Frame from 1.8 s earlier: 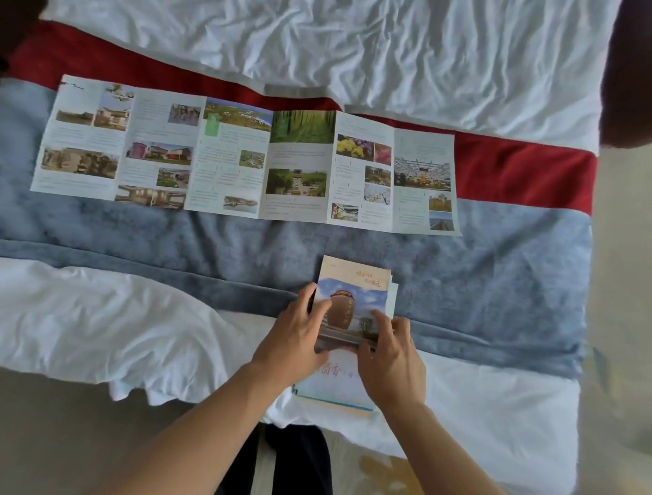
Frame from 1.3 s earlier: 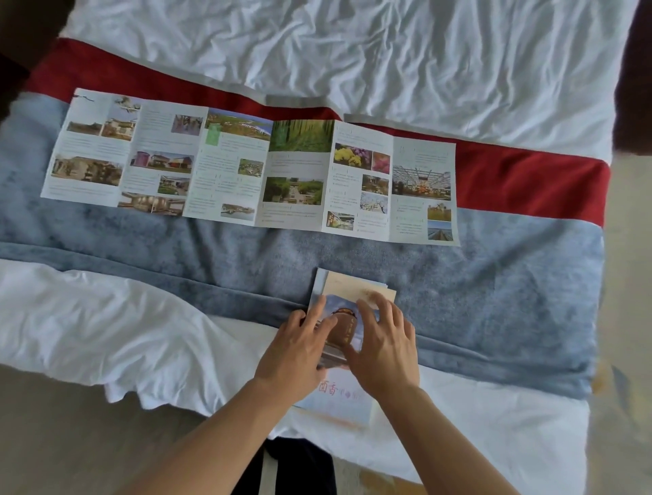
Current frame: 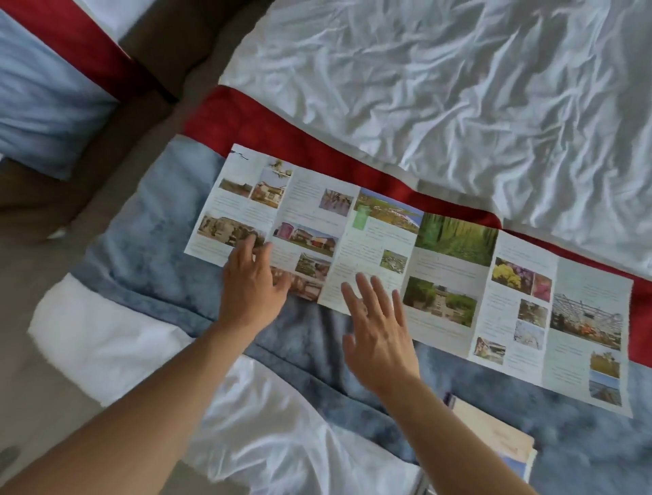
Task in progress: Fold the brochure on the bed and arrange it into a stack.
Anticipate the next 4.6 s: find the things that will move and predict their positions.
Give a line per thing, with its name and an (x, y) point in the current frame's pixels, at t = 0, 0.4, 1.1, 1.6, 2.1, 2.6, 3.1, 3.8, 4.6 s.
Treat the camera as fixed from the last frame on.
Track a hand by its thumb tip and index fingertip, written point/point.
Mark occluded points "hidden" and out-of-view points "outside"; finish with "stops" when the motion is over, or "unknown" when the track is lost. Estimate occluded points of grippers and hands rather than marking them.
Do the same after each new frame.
blossom-cover folding brochure: (405, 265) (400, 267) (447, 284) (482, 290) (534, 314) (540, 314) (588, 324) (551, 358) (462, 483)
left hand: (284, 278)/(267, 250) (243, 233)/(208, 214) (315, 259)/(297, 235) (359, 256)/(336, 245) (477, 299)/(439, 259) (490, 296)/(463, 263) (601, 335)/(551, 283) (550, 352)/(548, 325) (448, 492)/(455, 469)
right hand: (347, 324)/(348, 277) (311, 317)/(309, 275) (394, 312)/(419, 268) (477, 322)/(534, 294) (515, 341)/(562, 310) (609, 361)/outside outside/(625, 354) (608, 395)/(619, 358) outside/(525, 482)

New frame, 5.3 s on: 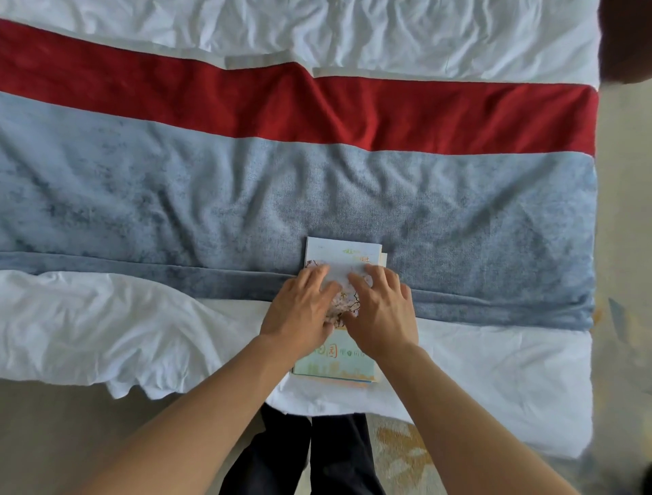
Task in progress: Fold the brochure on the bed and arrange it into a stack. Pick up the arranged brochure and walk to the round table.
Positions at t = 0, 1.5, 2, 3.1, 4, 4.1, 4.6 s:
blossom-cover folding brochure: (340, 308) (339, 305) (311, 281) hidden hidden hidden hidden
left hand: (333, 318)/(338, 288) (315, 297)/(310, 253) (274, 269)/(278, 217) unknown
right hand: (348, 309)/(351, 277) (368, 306)/(382, 256) (351, 280)/(363, 210) unknown

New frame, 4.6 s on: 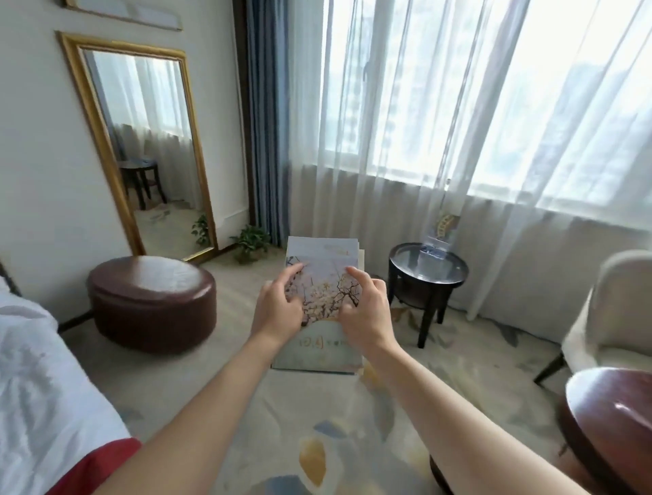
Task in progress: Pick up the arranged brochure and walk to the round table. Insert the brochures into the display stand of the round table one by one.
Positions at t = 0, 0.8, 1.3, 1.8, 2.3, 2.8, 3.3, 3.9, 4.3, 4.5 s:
blossom-cover folding brochure: (320, 303) (435, 234) (440, 207) (440, 203) (438, 225) (425, 255) stops
left hand: (296, 287)/(302, 259) (420, 228)/(428, 213) (428, 202)/(433, 191) (432, 200)/(436, 192) (430, 223)/(433, 218) (419, 254)/(423, 249) stops
right hand: (351, 305)/(348, 266) (453, 237)/(455, 219) (453, 207)/(455, 194) (451, 204)/(453, 195) (447, 226)/(449, 221) (432, 258)/(435, 253) (429, 261)/(434, 258) stops

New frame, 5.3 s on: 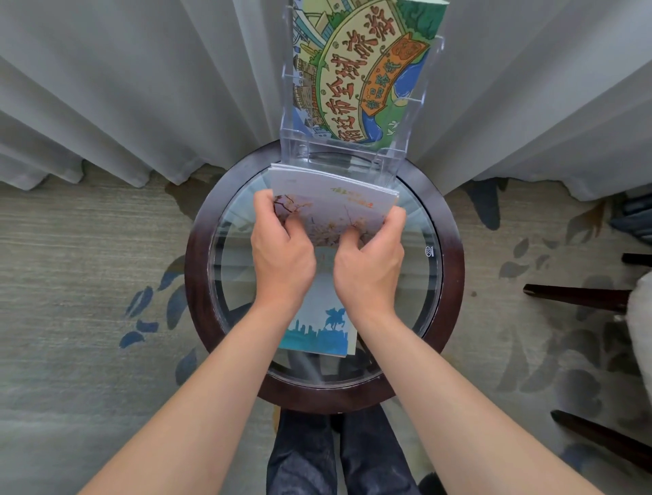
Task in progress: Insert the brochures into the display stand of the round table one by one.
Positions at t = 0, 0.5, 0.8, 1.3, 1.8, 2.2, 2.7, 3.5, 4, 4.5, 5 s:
blossom-cover folding brochure: (328, 214) (329, 185) (349, 78) (365, 53) (354, 93) (356, 98) (366, 97) (374, 89) stops
left hand: (289, 217)/(293, 208) (291, 192)/(293, 188) (292, 94)/(293, 85) (310, 64)/(314, 49) (299, 100)/(310, 100) (320, 108)/(311, 84) (325, 120)/(304, 93) (315, 133)/(295, 99) (300, 258)/(276, 245) (299, 259)/(298, 251) (300, 279)/(298, 256)
right hand: (353, 230)/(367, 219) (353, 207)/(359, 196) (375, 109)/(385, 96) (398, 83)/(398, 69) (386, 110)/(386, 105) (392, 103)/(396, 94) (391, 120)/(433, 88) (384, 171)/(414, 141) (356, 267)/(376, 251) (347, 273)/(366, 254) (345, 270)/(365, 256)

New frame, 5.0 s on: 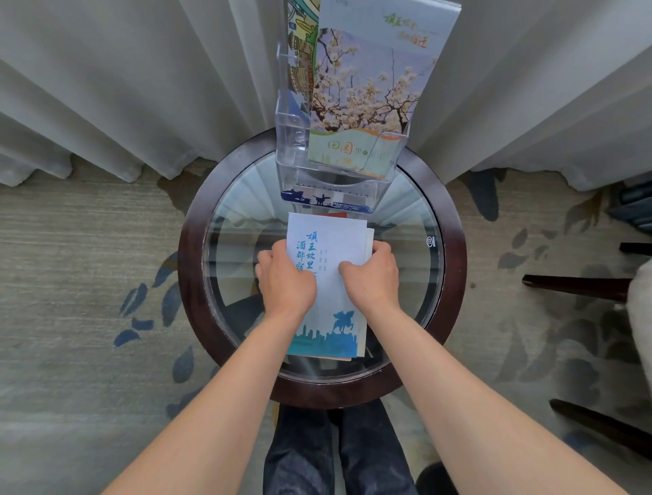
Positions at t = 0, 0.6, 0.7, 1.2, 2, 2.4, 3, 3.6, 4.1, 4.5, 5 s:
white booklet with blue skyline: (325, 285) (333, 237) (338, 205) (371, 72) (359, 117) (352, 129) stops
red leaflet: hidden (327, 274) (327, 274) (327, 274) (327, 274) (327, 274) (327, 274) (328, 274) (329, 259) (354, 119) (370, 104)
left hand: (298, 271)/(295, 247) (295, 234)/(299, 204) (296, 204)/(301, 166) (308, 77)/(317, 10) (313, 118)/(315, 78) (312, 113)/(302, 86) (314, 142)/(272, 92) (315, 254)/(292, 236) (299, 236)/(300, 225) (304, 100)/(314, 95) (318, 78)/(329, 73)
right hand: (344, 262)/(365, 246) (363, 224)/(373, 200) (370, 193)/(384, 165) (413, 73)/(453, 25) (387, 121)/(416, 101) (385, 125)/(408, 109) (398, 159)/(436, 134) (344, 260)/(364, 233) (359, 236)/(351, 230) (404, 112)/(394, 107) (415, 96)/(409, 94)

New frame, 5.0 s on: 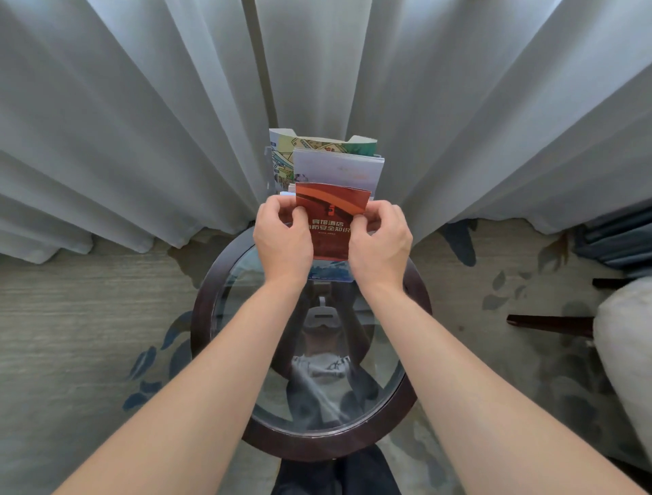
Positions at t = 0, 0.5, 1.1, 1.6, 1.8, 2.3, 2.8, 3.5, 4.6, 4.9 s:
white booklet with blue skyline: (323, 232) (323, 232) (323, 232) (326, 204) (327, 204) (333, 208) (334, 205) (330, 205) stops
red leaflet: (330, 223) (327, 239) (325, 240) (324, 239) (325, 240) (325, 242) (328, 241) (327, 239) (338, 239) (340, 239)
left hand: (294, 207)/(301, 204) (298, 226)/(291, 219) (291, 225)/(283, 205) (288, 211)/(287, 205) (289, 200)/(287, 200) (298, 199)/(296, 201) (299, 202)/(297, 200) (299, 211)/(295, 196) (329, 253)/(309, 229) (335, 251)/(319, 229)
right hand: (362, 214)/(358, 213) (359, 233)/(359, 226) (357, 229)/(373, 208) (357, 211)/(373, 197) (358, 207)/(374, 193) (357, 209)/(378, 188) (350, 219)/(378, 195) (348, 231)/(369, 211) (352, 251)/(369, 224) (356, 251)/(371, 223)

